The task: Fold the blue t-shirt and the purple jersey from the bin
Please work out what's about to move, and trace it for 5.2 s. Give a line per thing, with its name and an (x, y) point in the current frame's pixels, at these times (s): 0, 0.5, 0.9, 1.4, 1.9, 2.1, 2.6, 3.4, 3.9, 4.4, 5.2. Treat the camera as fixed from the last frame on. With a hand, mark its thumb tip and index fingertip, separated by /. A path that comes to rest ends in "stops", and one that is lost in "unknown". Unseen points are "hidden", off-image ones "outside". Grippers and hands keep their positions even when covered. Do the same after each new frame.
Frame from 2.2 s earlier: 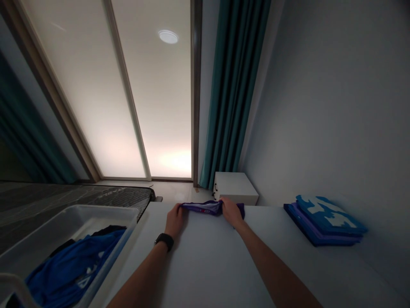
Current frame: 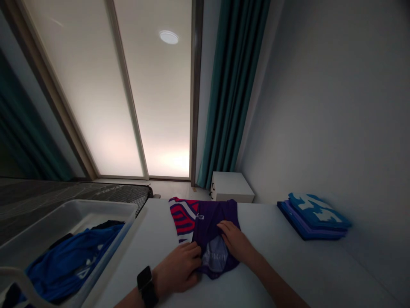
purple jersey with red-striped sleeve: (207, 229) (210, 235) (209, 243) (208, 242) (203, 243) (205, 243) (201, 241) (213, 246) (206, 241) stops
left hand: (197, 273)/(196, 275) (205, 234)/(209, 221) (185, 246)/(186, 230) (194, 242)/(200, 229) (164, 223)/(161, 213) (188, 229)/(191, 216) (184, 233)/(184, 218) (211, 232)/(213, 219) (244, 229)/(246, 217) stops
right hand: (225, 234)/(217, 227) (225, 244)/(221, 228) (230, 259)/(232, 240) (220, 244)/(216, 231) (220, 248)/(217, 232) (220, 248)/(218, 232) (229, 230)/(228, 218) (256, 243)/(255, 231) (269, 242)/(261, 225) (269, 231)/(265, 227) (278, 234)/(279, 222)

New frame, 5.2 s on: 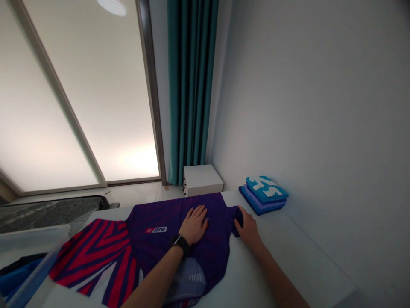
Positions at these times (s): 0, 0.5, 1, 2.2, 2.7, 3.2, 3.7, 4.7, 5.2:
purple jersey with red-striped sleeve: (170, 242) (171, 239) (171, 239) (178, 242) (176, 245) (175, 255) (176, 259) (175, 275) (175, 263)
left hand: (207, 220)/(208, 210) (207, 221)/(209, 210) (207, 221)/(208, 210) (223, 235)/(225, 221) (140, 231)/(143, 217) (138, 248)/(138, 231) (145, 245)/(150, 227) (142, 266)/(140, 245) (150, 241)/(148, 225)
right hand: (237, 217)/(238, 206) (247, 207)/(249, 198) (234, 229)/(234, 215) (238, 228)/(234, 219) (191, 227)/(190, 215) (196, 235)/(195, 220) (201, 242)/(197, 229) (199, 252)/(202, 231) (197, 239)/(199, 221)

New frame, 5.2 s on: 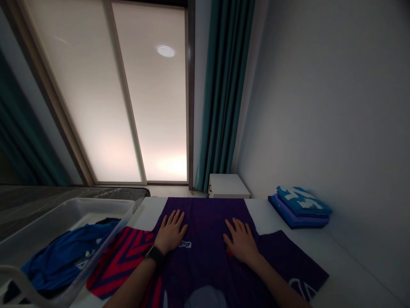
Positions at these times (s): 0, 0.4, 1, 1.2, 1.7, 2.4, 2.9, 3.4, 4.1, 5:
left hand: (186, 226)/(184, 213) (186, 225)/(184, 212) (186, 225)/(183, 212) (186, 227)/(183, 215) (182, 209)/(181, 200) (178, 207)/(172, 200) (183, 212)/(179, 203) (182, 206)/(178, 198) (188, 223)/(187, 211) (201, 228)/(201, 216)
right hand: (225, 233)/(227, 219) (230, 215)/(231, 206) (222, 222)/(223, 211) (223, 230)/(224, 217) (224, 230)/(226, 217) (232, 205)/(236, 199) (232, 203)/(235, 197) (220, 219)/(223, 208) (218, 217)/(221, 206) (223, 234)/(223, 220)

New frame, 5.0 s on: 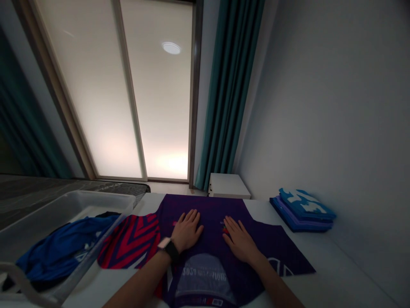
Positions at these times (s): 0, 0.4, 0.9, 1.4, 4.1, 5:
left hand: (201, 226)/(200, 215) (210, 231)/(211, 221) (247, 231)/(244, 233) (250, 240)/(251, 229) (229, 208)/(234, 211) (226, 217)/(230, 203)
right hand: (223, 233)/(223, 220) (240, 234)/(238, 222) (263, 230)/(252, 220) (264, 236)/(260, 223) (240, 226)/(232, 218) (251, 226)/(246, 212)

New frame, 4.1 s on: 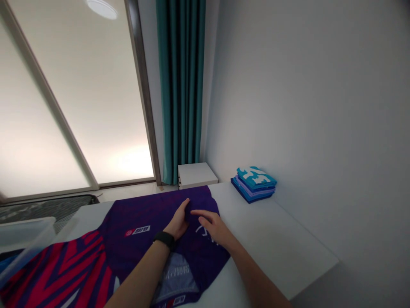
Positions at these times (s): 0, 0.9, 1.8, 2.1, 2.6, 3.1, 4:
purple jersey with red-striped sleeve: (157, 242) (157, 244) (158, 241) (157, 239) (157, 236) stops
left hand: (191, 200)/(197, 200) (188, 210)/(193, 194) (189, 206)/(195, 207) (190, 206)/(195, 212) (191, 201)/(197, 198) (193, 201)/(195, 200) (194, 199)/(196, 201)
right hand: (199, 216)/(191, 210) (214, 211)/(208, 199) (207, 203)/(202, 195) (206, 205)/(205, 204) (207, 206)/(201, 206) (207, 204)/(202, 202) (209, 199)/(205, 199)

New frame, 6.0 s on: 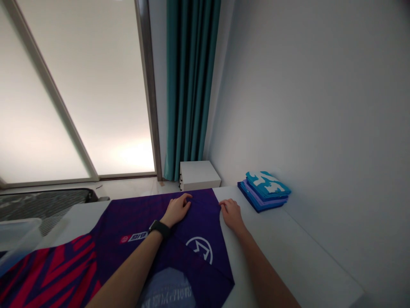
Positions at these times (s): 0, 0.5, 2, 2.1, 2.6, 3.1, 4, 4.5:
purple jersey with red-striped sleeve: (155, 246) (154, 246) (152, 254) (151, 254) (150, 256) (150, 257) (154, 260) (155, 261)
left hand: (189, 202)/(192, 198) (184, 201)/(187, 198) (187, 245)/(189, 223) (187, 246)/(190, 223) (187, 246)/(190, 223) (187, 246)/(190, 223) (150, 265)/(155, 238) (151, 266)/(156, 239)
right hand: (223, 205)/(219, 206) (221, 207)/(219, 207) (220, 206)/(216, 198) (218, 208)/(215, 199) (203, 252)/(207, 227) (206, 251)/(207, 228) (208, 256)/(206, 233) (210, 257)/(209, 234)

